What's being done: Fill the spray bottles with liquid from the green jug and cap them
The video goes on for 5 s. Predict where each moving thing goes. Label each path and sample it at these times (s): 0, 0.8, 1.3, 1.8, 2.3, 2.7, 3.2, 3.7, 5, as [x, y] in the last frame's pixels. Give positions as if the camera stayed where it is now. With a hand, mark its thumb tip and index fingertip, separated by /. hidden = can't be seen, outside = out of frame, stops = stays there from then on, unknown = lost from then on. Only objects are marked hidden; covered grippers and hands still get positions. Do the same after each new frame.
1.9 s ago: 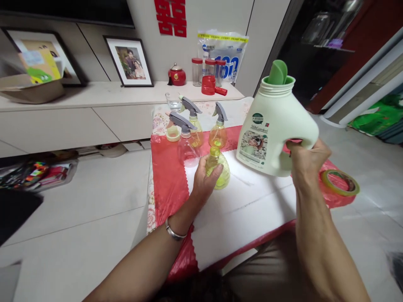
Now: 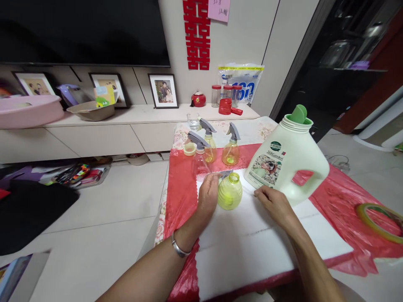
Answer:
grey trigger spray head: [222, 174] [227, 161] [238, 173] [244, 167] [229, 148] [200, 146] [234, 163] [240, 172] [231, 172]
left hand: [215, 176]/[222, 175] [218, 174]/[219, 168] [222, 173]/[223, 168] [246, 180]/[240, 154] [228, 159]/[234, 129] [204, 159]/[218, 117] [223, 162]/[243, 152] [234, 168]/[247, 168] [232, 184]/[230, 173]
right hand: [256, 191]/[258, 200] [268, 181]/[266, 188] [287, 183]/[283, 186] [296, 179]/[290, 186] [293, 183]/[279, 179] [280, 181]/[274, 179] [275, 183]/[270, 179] [256, 185]/[252, 177] [235, 181]/[232, 176]

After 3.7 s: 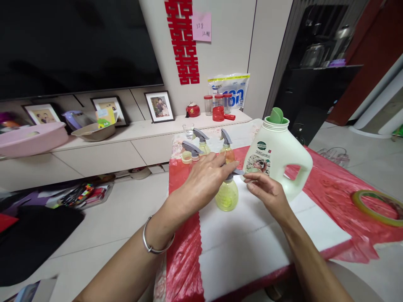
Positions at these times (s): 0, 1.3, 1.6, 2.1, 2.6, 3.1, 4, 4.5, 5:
grey trigger spray head: [231, 173] [224, 173] [223, 172] [221, 171] [221, 173] [222, 172] [222, 170] stops
left hand: [224, 169]/[237, 169] [226, 185]/[224, 175] [226, 187]/[224, 177] [225, 188]/[223, 177] [225, 189]/[221, 177] [225, 190]/[223, 176] [228, 190]/[225, 176] [230, 192]/[224, 174] [229, 192]/[222, 173]
right hand: [247, 184]/[244, 177] [228, 181]/[225, 177] [227, 180]/[225, 178] [226, 182]/[225, 177] [227, 182]/[224, 176] [226, 182]/[224, 175] stops

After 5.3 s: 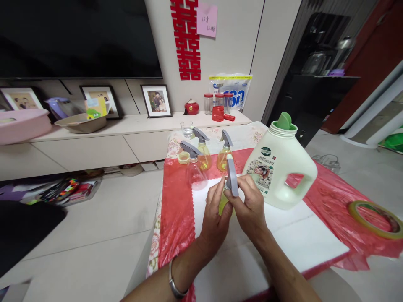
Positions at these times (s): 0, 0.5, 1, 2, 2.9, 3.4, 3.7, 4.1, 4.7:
grey trigger spray head: [232, 175] [231, 176] [232, 177] [235, 180] [232, 183] [227, 184] [224, 181] [223, 180] [228, 175]
right hand: [228, 187]/[225, 182] [225, 188]/[226, 184] [226, 190]/[231, 187] [226, 193]/[225, 179] [229, 192]/[229, 182] [228, 192]/[228, 179] [223, 192]/[227, 182] [226, 191]/[224, 181] [226, 191]/[227, 181]

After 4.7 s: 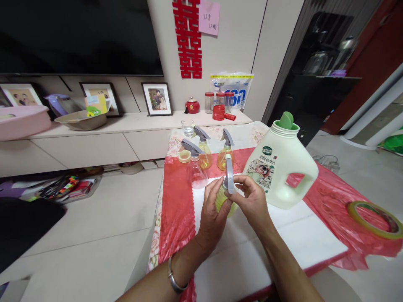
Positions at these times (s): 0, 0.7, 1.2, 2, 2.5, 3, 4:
yellow spray bottle: [225, 201] [225, 202] [225, 201] [226, 197] [250, 224] [368, 176] [318, 156]
grey trigger spray head: [229, 174] [231, 175] [233, 177] [236, 174] [277, 203] outside [334, 154]
left hand: [229, 198]/[222, 178] [229, 196]/[225, 180] [228, 196]/[224, 182] [238, 207]/[215, 180] [258, 248]/[234, 189] [239, 209]/[243, 200] [235, 204]/[241, 199]
right hand: [226, 190]/[228, 180] [228, 189]/[223, 181] [225, 190]/[225, 183] [223, 207]/[222, 183] [250, 244]/[248, 206] [350, 168]/[377, 161] [339, 157]/[349, 156]

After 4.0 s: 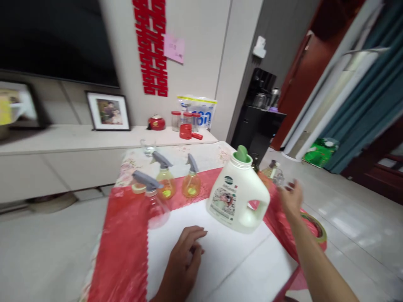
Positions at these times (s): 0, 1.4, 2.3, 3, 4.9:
pale green jug: [237, 193] [237, 193] [237, 193] [237, 193] [245, 190]
yellow spray bottle: [191, 186] [200, 236] [212, 257] hidden [193, 236]
grey trigger spray head: [192, 164] [199, 206] [203, 214] [220, 171] [174, 213]
left hand: [199, 245]/[206, 236] [215, 265]/[184, 222] [216, 292]/[204, 231] unknown
right hand: [282, 177]/[287, 175] [186, 225]/[205, 180] [208, 231]/[224, 193] [227, 193]/[249, 155] [258, 189]/[258, 195]

